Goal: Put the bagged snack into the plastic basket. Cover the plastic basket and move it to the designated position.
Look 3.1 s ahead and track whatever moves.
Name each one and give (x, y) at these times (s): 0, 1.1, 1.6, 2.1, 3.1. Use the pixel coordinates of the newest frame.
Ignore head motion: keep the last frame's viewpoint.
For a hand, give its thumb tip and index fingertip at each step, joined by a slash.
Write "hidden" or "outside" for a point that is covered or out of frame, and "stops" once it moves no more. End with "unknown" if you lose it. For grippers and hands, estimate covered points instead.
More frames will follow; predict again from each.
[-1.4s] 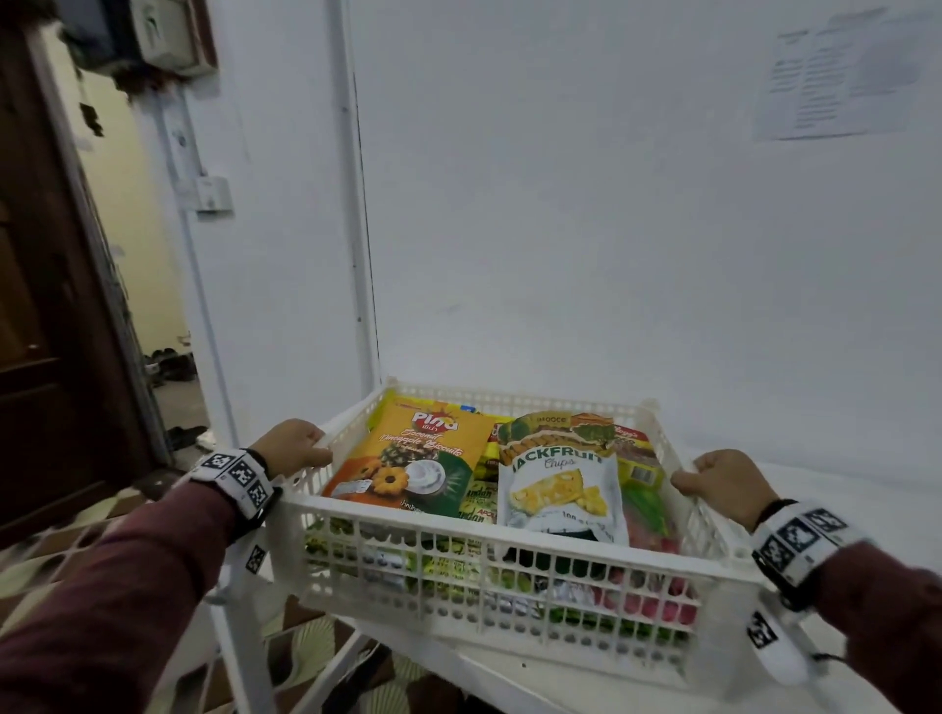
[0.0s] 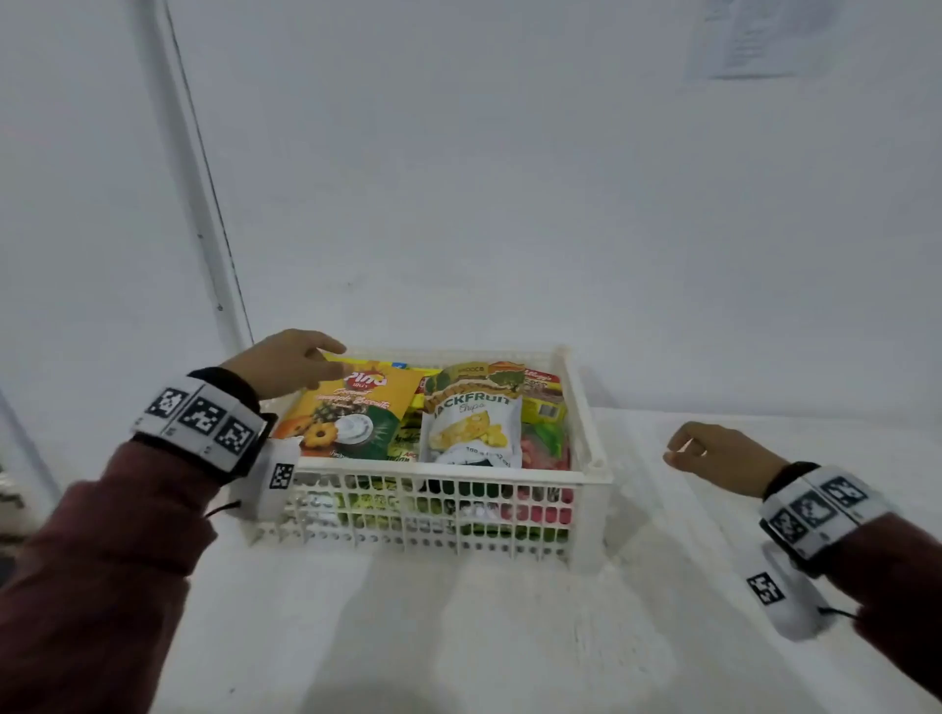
white lattice basket lid: hidden (882, 510) (896, 509) (867, 453) (431, 409)
left hand: (345, 366)/(337, 352) (755, 535)/(701, 522) (750, 522)/(697, 511) (692, 415)/(660, 381) (245, 396)/(229, 396)
right hand: (656, 451)/(667, 456) outside outside outside (584, 408)/(619, 430)

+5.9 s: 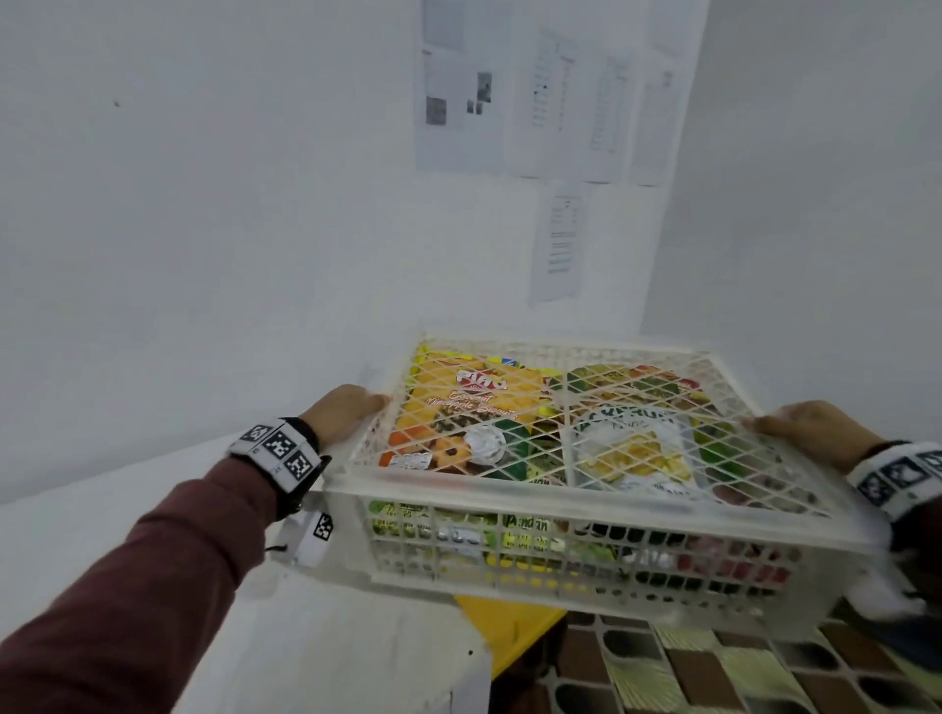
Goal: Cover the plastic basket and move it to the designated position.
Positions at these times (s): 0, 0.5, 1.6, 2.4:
white plastic basket of bagged snacks: (574, 508) (611, 433) (500, 564) (485, 573)
white lattice basket lid: (568, 427) (598, 390) (495, 544) (479, 554)
left hand: (379, 400)/(367, 430) (469, 379)/(457, 404) (416, 603)/(423, 609) (410, 615)/(414, 620)
right hand: (743, 422)/(779, 450) (704, 374)/(729, 386) (540, 497)/(557, 508) (528, 515)/(539, 523)

